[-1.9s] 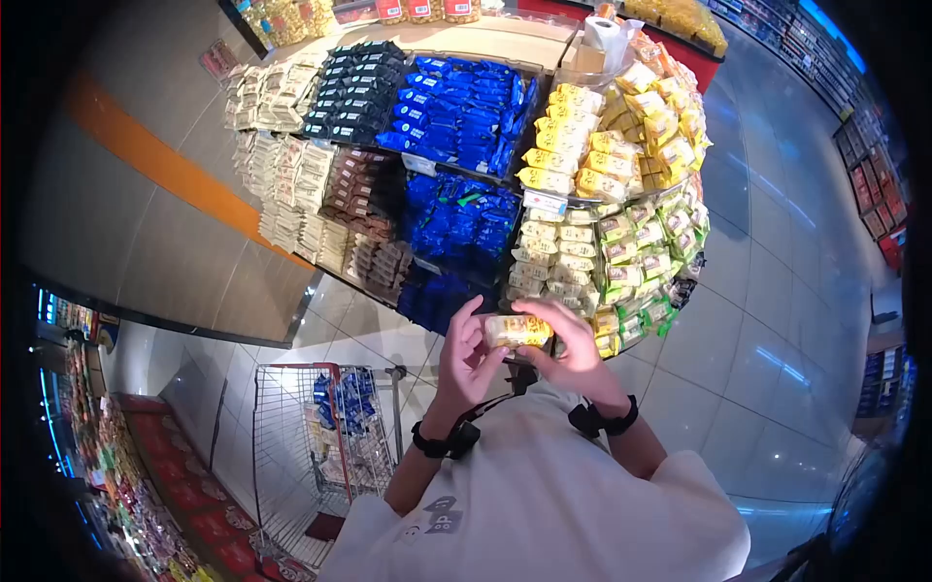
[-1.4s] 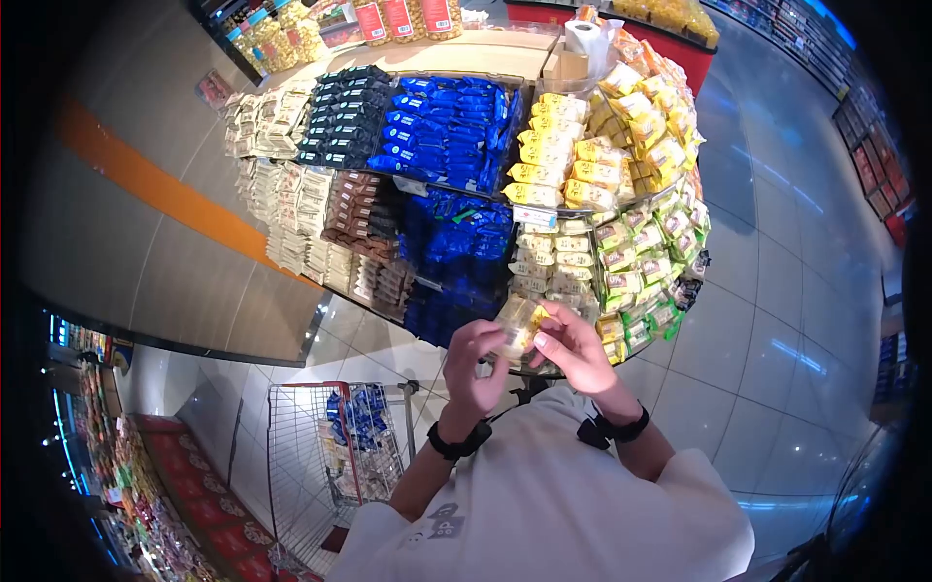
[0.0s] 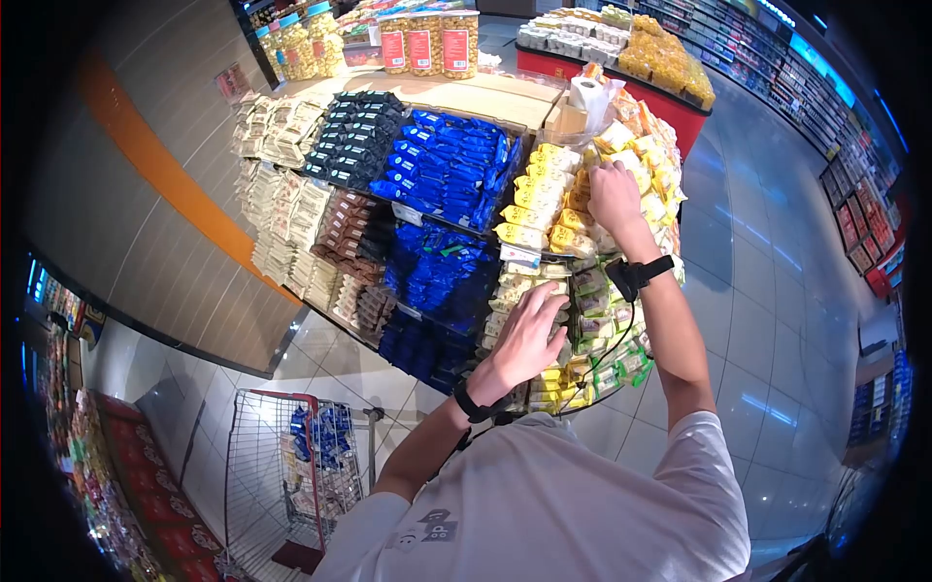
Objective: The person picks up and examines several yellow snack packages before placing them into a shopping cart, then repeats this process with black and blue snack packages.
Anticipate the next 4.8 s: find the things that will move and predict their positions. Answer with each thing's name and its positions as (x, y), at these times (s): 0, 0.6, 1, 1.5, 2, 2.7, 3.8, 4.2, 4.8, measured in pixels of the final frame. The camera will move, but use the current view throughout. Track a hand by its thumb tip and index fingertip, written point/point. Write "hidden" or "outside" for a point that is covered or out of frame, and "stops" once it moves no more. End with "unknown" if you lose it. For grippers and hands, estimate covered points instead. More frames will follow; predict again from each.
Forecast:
yellow snack package: (597, 164) (587, 172) (586, 177) (590, 188) stops
yellow snack package: hidden hidden hidden hidden hidden hidden (318, 505) (293, 494) (319, 452)
left hand: (562, 330)/(565, 299) (575, 314)/(576, 281) (571, 305)/(570, 272) (543, 332)/(542, 310) (380, 450)/(375, 446) (273, 521)/(273, 522) (323, 506)/(317, 507) (291, 493)/(297, 494) (319, 458)/(323, 442)
right hand: (602, 192)/(598, 185) (597, 193)/(590, 186) (593, 189)/(588, 185) (633, 207)/(621, 200) (450, 436)/(440, 433) (315, 475)/(313, 471) (295, 473)/(299, 466) (295, 477)/(296, 469) (335, 458)/(331, 434)

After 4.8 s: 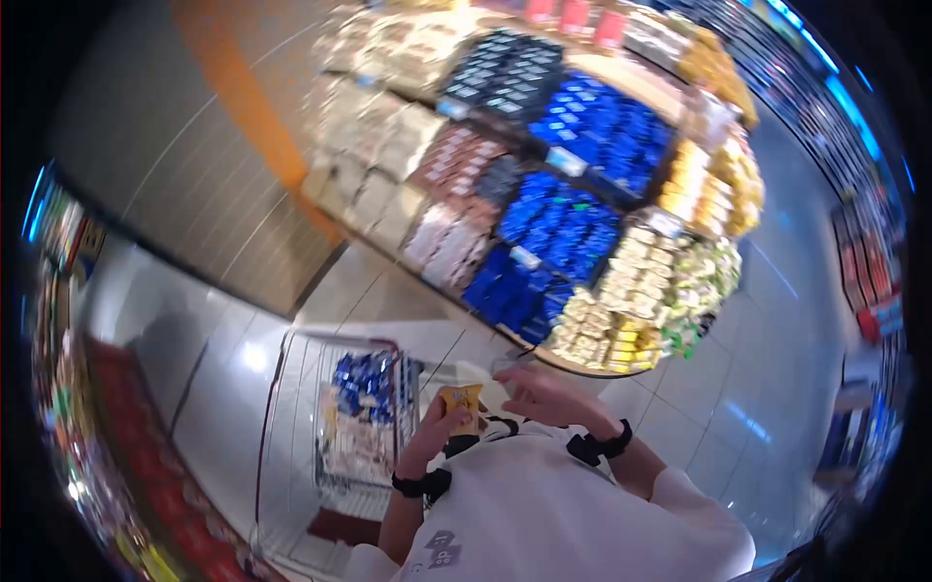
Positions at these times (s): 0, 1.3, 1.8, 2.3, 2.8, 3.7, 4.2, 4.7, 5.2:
yellow snack package: (462, 404) (745, 167) (722, 165) (722, 170) (720, 173) hidden hidden hidden hidden
left hand: (465, 411)/(466, 392) (606, 333)/(600, 321) (590, 352)/(581, 341) (594, 352)/(587, 339) (590, 354)/(582, 340) (400, 481)/(395, 483) (334, 507)/(331, 511) (384, 496)/(374, 490) (409, 490)/(404, 491)
right hand: (510, 407)/(501, 380) (754, 179)/(758, 169) (731, 173)/(730, 166) (732, 176)/(728, 168) (736, 174)/(733, 164) (539, 380)/(535, 380) (514, 417)/(513, 405) (546, 416)/(548, 412) (547, 420)/(547, 418)

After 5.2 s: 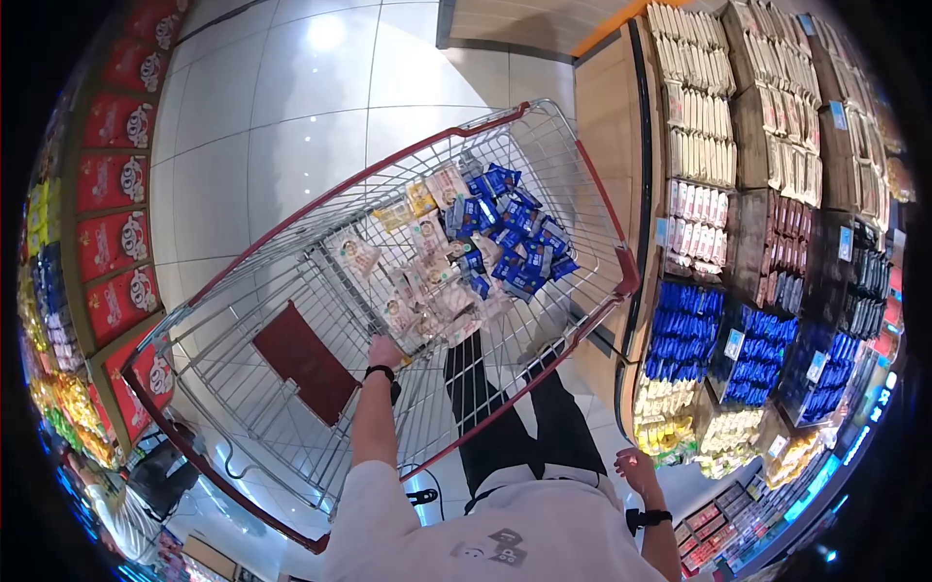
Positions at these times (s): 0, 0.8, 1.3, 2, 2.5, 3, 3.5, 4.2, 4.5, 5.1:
yellow snack package: (403, 356) (409, 349) (574, 450) (747, 527) (741, 524) (767, 491) (775, 481) stops
left hand: (400, 352)/(390, 344) (401, 354)/(395, 349) (527, 457)/(510, 431) (737, 515)/(749, 506) (738, 516)/(747, 504) (722, 494)/(727, 485) (710, 483)/(712, 470) (708, 482)/(710, 470) stops
right hand: (620, 461)/(618, 457) (625, 449)/(623, 444) (667, 448)/(671, 430) (730, 535)/(746, 511) (729, 526)/(735, 519) (761, 495)/(761, 494) (770, 483)/(769, 489) stops

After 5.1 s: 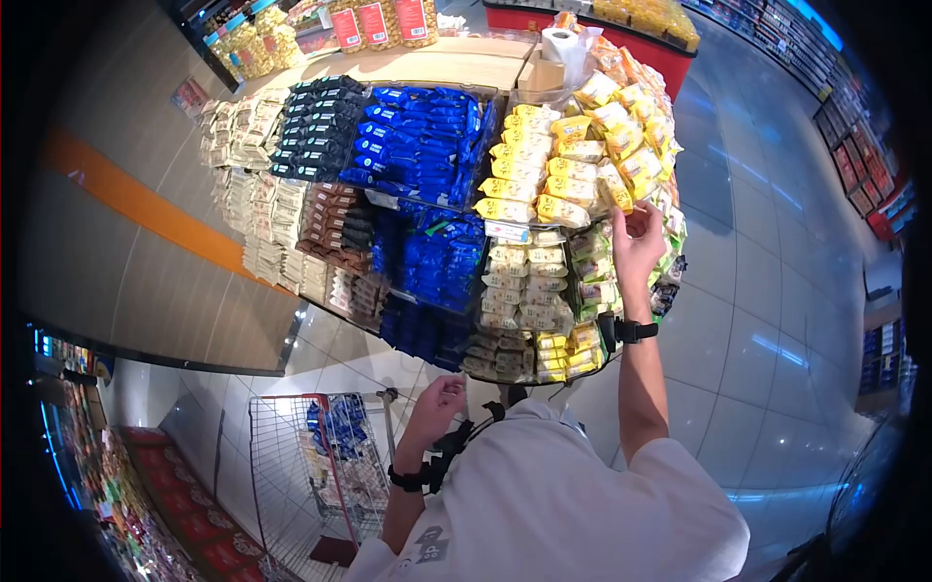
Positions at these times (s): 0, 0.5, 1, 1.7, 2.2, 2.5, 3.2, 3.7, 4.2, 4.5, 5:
left hand: (463, 396)/(462, 382) (465, 399)/(464, 387) (460, 398)/(458, 388) (460, 398)/(459, 386) (459, 399)/(458, 388) (458, 401)/(456, 390) (340, 478)/(342, 476) (283, 526)/(284, 527) (283, 480)/(283, 479) (316, 470)/(310, 468) (329, 466)/(313, 462)
right hand: (619, 212)/(636, 202) (615, 201)/(633, 191) (612, 194)/(627, 189) (614, 199)/(629, 193) (615, 202)/(630, 189) (615, 205)/(634, 200) (446, 441)/(451, 423) (370, 470)/(374, 456) (348, 479)/(351, 466) (346, 475)/(352, 465) (354, 475)/(361, 466)

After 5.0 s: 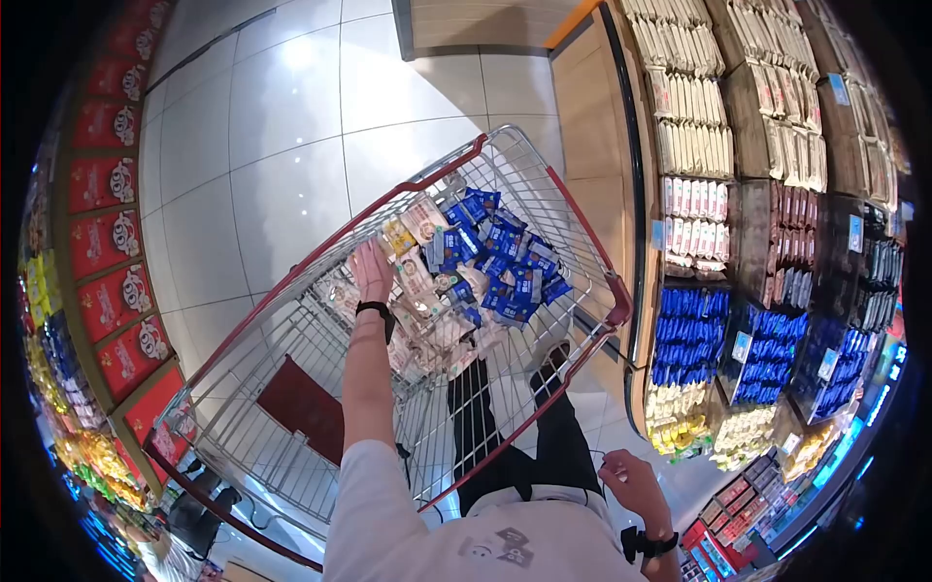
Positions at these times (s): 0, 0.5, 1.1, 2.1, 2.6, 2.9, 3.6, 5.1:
yellow snack package: (396, 236) (391, 230) (384, 249) (700, 565) (714, 549) (735, 528) (770, 506) (789, 481)
yellow snack package: (373, 247) (381, 240) (372, 254) (694, 556) (709, 542) (732, 520) (766, 493) (778, 480)
left hand: (390, 265)/(373, 237) (404, 235)/(378, 231) (396, 261)/(368, 249) (684, 568)/(702, 545) (699, 553)/(708, 540) (722, 531)/(729, 520) (758, 502)/(767, 492) (781, 475)/(785, 473)
right hand: (603, 474)/(608, 461) (603, 465)/(608, 452) (607, 474)/(615, 459) (691, 573)/(716, 555) (714, 549)/(730, 532) (730, 532)/(740, 515) (764, 509)/(766, 507) (782, 481)/(782, 485)

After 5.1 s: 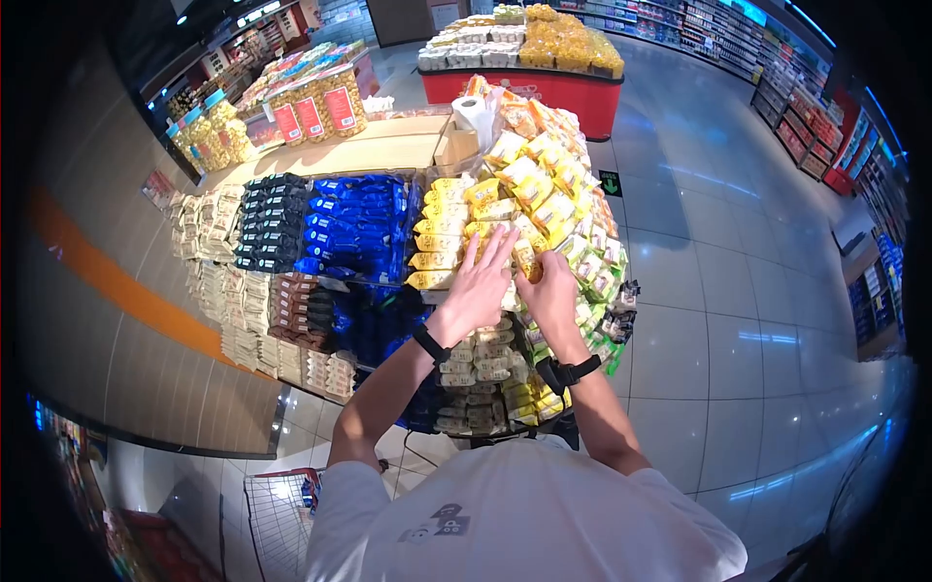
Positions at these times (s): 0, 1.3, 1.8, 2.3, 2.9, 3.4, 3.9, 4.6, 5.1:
yellow snack package: (508, 295) (507, 297) (506, 295) (508, 294) (508, 295) (509, 297) (505, 302) (508, 320) (523, 282)
right hand: (522, 273)/(539, 265) (518, 271)/(529, 251) (526, 271)/(530, 251) (528, 270)/(523, 244) (529, 269)/(522, 247) (535, 279)/(528, 251) (529, 304)/(525, 279) (517, 334)/(512, 306) (531, 289)/(540, 257)

